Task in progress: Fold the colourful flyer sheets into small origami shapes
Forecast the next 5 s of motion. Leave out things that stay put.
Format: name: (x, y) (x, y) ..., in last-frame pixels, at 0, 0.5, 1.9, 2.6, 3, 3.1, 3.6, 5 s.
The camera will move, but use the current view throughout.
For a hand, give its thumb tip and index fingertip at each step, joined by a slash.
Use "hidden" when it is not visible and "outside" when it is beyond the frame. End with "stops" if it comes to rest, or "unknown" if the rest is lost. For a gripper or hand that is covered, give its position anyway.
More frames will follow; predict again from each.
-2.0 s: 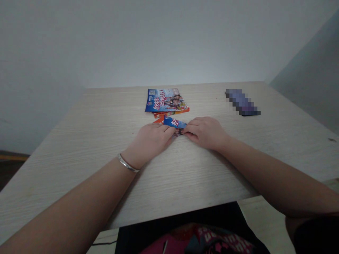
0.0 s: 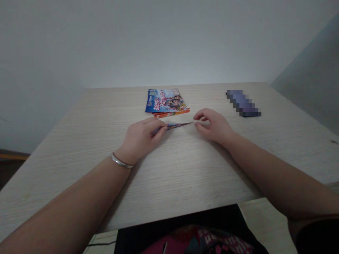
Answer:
colourful folded flyer sheet: (174, 126) (174, 124) (171, 126) (175, 126) (178, 128) (178, 128) (179, 131) (180, 135)
left hand: (165, 129)/(165, 129) (169, 126)/(169, 125) (167, 135)/(166, 137) (162, 136)/(160, 137) (158, 132)/(156, 134) (160, 131)/(160, 130) (173, 141)/(175, 136) (174, 143)/(179, 140)
right hand: (197, 125)/(195, 123) (189, 126)/(188, 128) (192, 136)/(193, 139) (202, 135)/(204, 135) (206, 133)/(209, 132) (205, 133)/(207, 133) (206, 126)/(198, 125) (199, 115)/(202, 113)

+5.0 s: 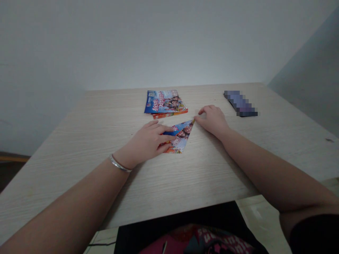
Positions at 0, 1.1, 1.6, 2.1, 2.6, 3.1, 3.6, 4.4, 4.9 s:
colourful folded flyer sheet: (177, 136) (175, 138) (174, 138) (174, 138) (177, 139) (175, 139) (174, 132) (175, 127) (175, 130)
left hand: (171, 144)/(176, 141) (171, 142)/(168, 133) (165, 132)/(167, 125) (161, 132)/(162, 129) (162, 138)/(166, 133) (162, 149)/(165, 133) (163, 144)/(165, 139) (161, 130)/(159, 127) (157, 139)/(157, 128)
right hand: (195, 117)/(198, 115) (179, 153)/(173, 115) (179, 148)/(172, 116) (184, 140)/(181, 128) (195, 131)/(190, 126) (199, 135)/(192, 133) (195, 136)/(194, 137) (188, 133)/(188, 125) (197, 134)/(195, 128)

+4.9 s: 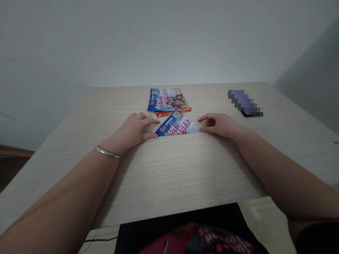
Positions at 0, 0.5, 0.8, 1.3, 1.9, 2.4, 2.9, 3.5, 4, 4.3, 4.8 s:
colourful folded flyer sheet: (177, 126) (176, 124) (177, 131) (176, 129) (173, 125) (171, 126) (169, 126) (169, 128) (169, 124) (166, 121) (164, 121)
left hand: (158, 135)/(158, 123) (159, 129)/(165, 121) (162, 133)/(170, 134) (165, 140)/(169, 137) (167, 141)/(171, 139) (165, 131)/(156, 140) (163, 134)/(155, 139) (162, 133)/(156, 137) (162, 138)/(165, 134) (158, 137)/(166, 132) (156, 138)/(163, 132)
right hand: (201, 130)/(198, 124) (198, 130)/(197, 129) (197, 135)/(194, 137) (193, 140)/(194, 139) (191, 135)/(194, 137) (187, 133)/(184, 130) (183, 134)/(181, 132) (184, 137)/(182, 136) (183, 134)/(180, 134) (183, 130)/(181, 131) (184, 129)/(178, 129)

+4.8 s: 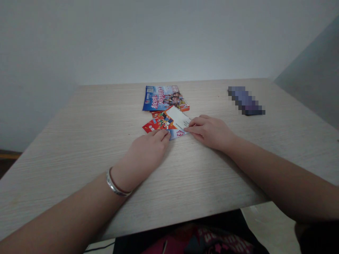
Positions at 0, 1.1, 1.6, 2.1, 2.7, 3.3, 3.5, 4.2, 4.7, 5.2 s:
left hand: (161, 143)/(168, 136) (159, 143)/(167, 134) (168, 142)/(172, 132) (174, 147)/(172, 135) (176, 148)/(177, 135) (176, 148)/(176, 136) (176, 148)/(176, 135) (175, 149)/(175, 135) (177, 148)/(178, 133) (178, 147)/(180, 133)

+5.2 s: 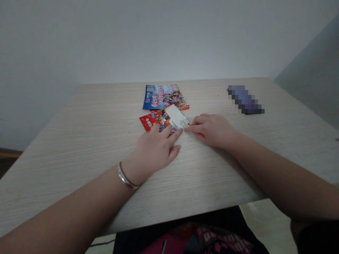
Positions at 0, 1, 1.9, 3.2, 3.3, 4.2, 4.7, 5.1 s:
colourful folded flyer sheet: (167, 121) (168, 121) (172, 120) (176, 122) (175, 122) (174, 122) stops
right hand: (194, 132)/(186, 131) (198, 127)/(190, 128) (198, 132)/(192, 132) (203, 132)/(195, 133) (201, 133)/(194, 134) (190, 133)/(187, 133) (190, 134)/(188, 135) (198, 129)/(197, 130)

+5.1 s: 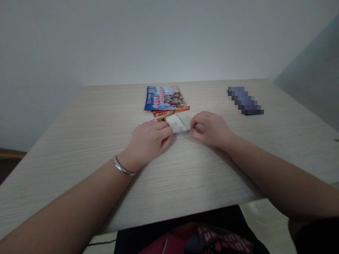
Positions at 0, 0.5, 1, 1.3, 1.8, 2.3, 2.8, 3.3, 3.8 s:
colourful folded flyer sheet: (168, 123) (169, 123) (165, 122) (172, 125) (176, 126) (188, 124) (183, 122) (179, 124) (178, 125)
left hand: (170, 134)/(165, 139) (167, 132)/(165, 134) (172, 138)/(171, 140) (168, 138)/(168, 140) (164, 137)/(163, 139) (156, 134)/(155, 136) (173, 140)/(175, 133) (171, 136)/(170, 126) (172, 144)/(171, 125)
right hand: (194, 129)/(193, 130) (188, 130)/(188, 131) (182, 138)/(181, 141) (189, 140)/(189, 142) (198, 139)/(202, 138) (208, 139)/(212, 138) (198, 137)/(187, 131) stops

